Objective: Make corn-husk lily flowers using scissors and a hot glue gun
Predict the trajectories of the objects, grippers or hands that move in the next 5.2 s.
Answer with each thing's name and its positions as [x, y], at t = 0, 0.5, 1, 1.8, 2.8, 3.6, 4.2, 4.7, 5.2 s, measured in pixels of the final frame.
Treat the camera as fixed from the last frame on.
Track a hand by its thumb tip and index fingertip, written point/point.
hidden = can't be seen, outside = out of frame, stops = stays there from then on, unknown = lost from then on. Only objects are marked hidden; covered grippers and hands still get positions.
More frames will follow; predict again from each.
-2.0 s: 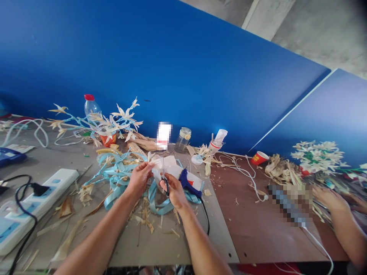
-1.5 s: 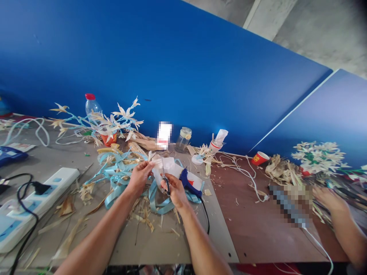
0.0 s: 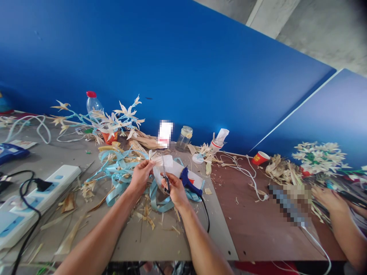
black-handled scissors: [166, 179] [166, 179] [166, 179] [168, 177] [174, 173] [180, 172] [174, 173] [163, 178] [174, 175]
pale corn husk sheet: [159, 168] [159, 169] [160, 168] [159, 168] [166, 168] [168, 168] [163, 169] [152, 178] [151, 177]
small bunch of husk petals: [152, 156] [152, 156] [152, 157] [149, 157] hidden hidden [141, 149] [146, 152] [140, 152]
right hand: [161, 179]/[160, 175] [164, 179]/[159, 177] [162, 179]/[160, 176] [164, 177]/[162, 174] [167, 178]/[171, 170] [174, 173]/[178, 167] [169, 176]/[172, 170] [162, 183]/[162, 173] [169, 174]/[173, 168]

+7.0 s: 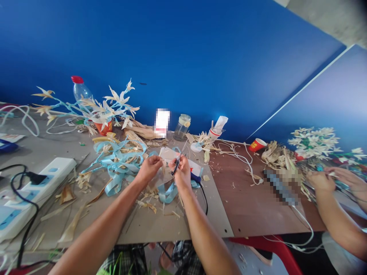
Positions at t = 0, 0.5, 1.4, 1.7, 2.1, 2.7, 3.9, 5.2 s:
black-handled scissors: [178, 161] [177, 161] [179, 161] [181, 161] [176, 161] [179, 161] [170, 168] [161, 167]
pale corn husk sheet: [165, 172] [164, 172] [167, 173] [162, 175] [160, 175] [168, 173] [156, 175] [155, 173]
small bunch of husk petals: hidden hidden hidden [162, 150] [160, 151] hidden [154, 148] [155, 148]
left hand: [165, 162]/[164, 163] [167, 161]/[166, 164] [171, 165]/[167, 168] [165, 159]/[163, 162] [163, 158]/[162, 163] [172, 164]/[169, 166] [156, 153]/[155, 161] [158, 154]/[156, 161]
right hand: [169, 163]/[177, 155] [170, 163]/[176, 156] [174, 161]/[179, 159] [176, 159]/[180, 157] [170, 162]/[175, 156] [175, 160]/[181, 157] [165, 168]/[166, 160] [158, 171]/[159, 164]

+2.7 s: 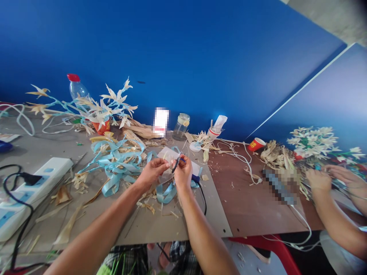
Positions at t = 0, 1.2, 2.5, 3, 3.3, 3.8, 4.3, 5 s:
black-handled scissors: [178, 160] [168, 168] [159, 167] [176, 161] [173, 162] [172, 161] [178, 161] [179, 161]
pale corn husk sheet: [166, 173] [154, 176] [153, 173] [164, 174] [162, 175] [161, 175] [163, 175] [164, 174]
small bunch of husk petals: hidden [152, 148] [153, 148] hidden hidden hidden [162, 153] [160, 153]
left hand: [170, 164]/[168, 166] [154, 153]/[153, 161] [156, 154]/[154, 161] [167, 161]/[163, 167] [167, 162]/[165, 166] [165, 163]/[165, 167] [162, 162]/[160, 165] [167, 163]/[164, 168]
right hand: [174, 160]/[180, 156] [163, 168]/[165, 160] [157, 171]/[157, 164] [170, 161]/[175, 155] [167, 163]/[172, 157] [166, 165]/[170, 157] [172, 162]/[176, 157] [173, 160]/[178, 155]

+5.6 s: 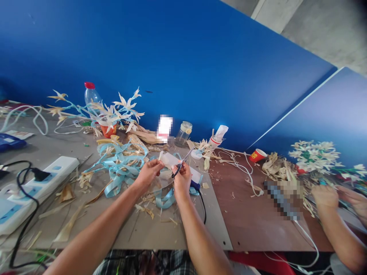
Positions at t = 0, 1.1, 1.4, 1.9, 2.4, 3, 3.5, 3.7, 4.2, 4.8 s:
black-handled scissors: [180, 167] [177, 167] [179, 167] [181, 166] [178, 168] [164, 173] stops
pale corn husk sheet: [163, 178] [164, 179] [164, 178] [166, 178] [164, 178] [157, 175] stops
left hand: [164, 164]/[162, 168] [170, 166]/[169, 170] [167, 164]/[165, 170] [173, 171]/[168, 176] [167, 164]/[163, 171] [161, 161]/[158, 166] stops
right hand: [174, 166]/[179, 161] [172, 166]/[176, 162] [173, 166]/[178, 162] [176, 165]/[181, 161] [172, 167]/[177, 161] [160, 176]/[160, 168] [160, 174]/[161, 167] [160, 174]/[161, 167] [159, 175]/[160, 168] [162, 173]/[162, 167]

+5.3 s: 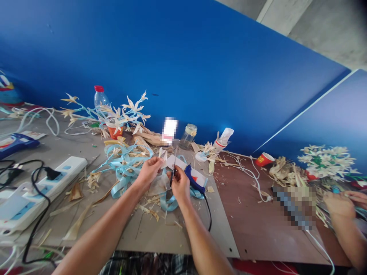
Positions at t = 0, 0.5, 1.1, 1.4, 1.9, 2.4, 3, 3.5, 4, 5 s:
black-handled scissors: [173, 170] [170, 175] [165, 178] [164, 183] [170, 183] stops
small bunch of husk petals: [162, 154] [163, 153] [166, 153] [167, 152] [166, 154] [165, 158] [170, 162] [174, 165] [175, 167] [177, 166]
left hand: [165, 160]/[163, 166] [167, 161]/[164, 166] [168, 163]/[165, 168] [169, 163]/[166, 167] [169, 164]/[167, 168] [162, 157]/[170, 162] [170, 166]/[170, 168] [173, 169]/[173, 172] [174, 170]/[172, 174] [175, 170]/[175, 171]
right hand: [169, 172]/[171, 166] [168, 180]/[172, 174] [164, 181]/[166, 176] [167, 178]/[165, 185] [172, 168]/[172, 165] [177, 162]/[177, 166] [179, 163]/[179, 168] [179, 164]/[180, 170] stops

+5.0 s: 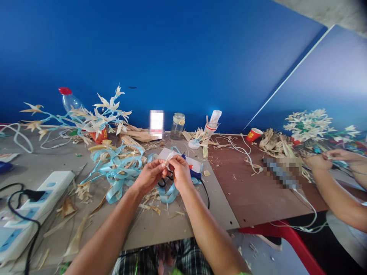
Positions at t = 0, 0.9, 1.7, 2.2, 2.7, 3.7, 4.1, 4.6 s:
right hand: [169, 159]/[171, 163] [168, 160]/[169, 162] [169, 159]/[171, 161] [168, 161]/[169, 161] [169, 159]/[171, 161] [175, 156]/[175, 154] [188, 162]/[187, 159] [191, 176]/[192, 168]

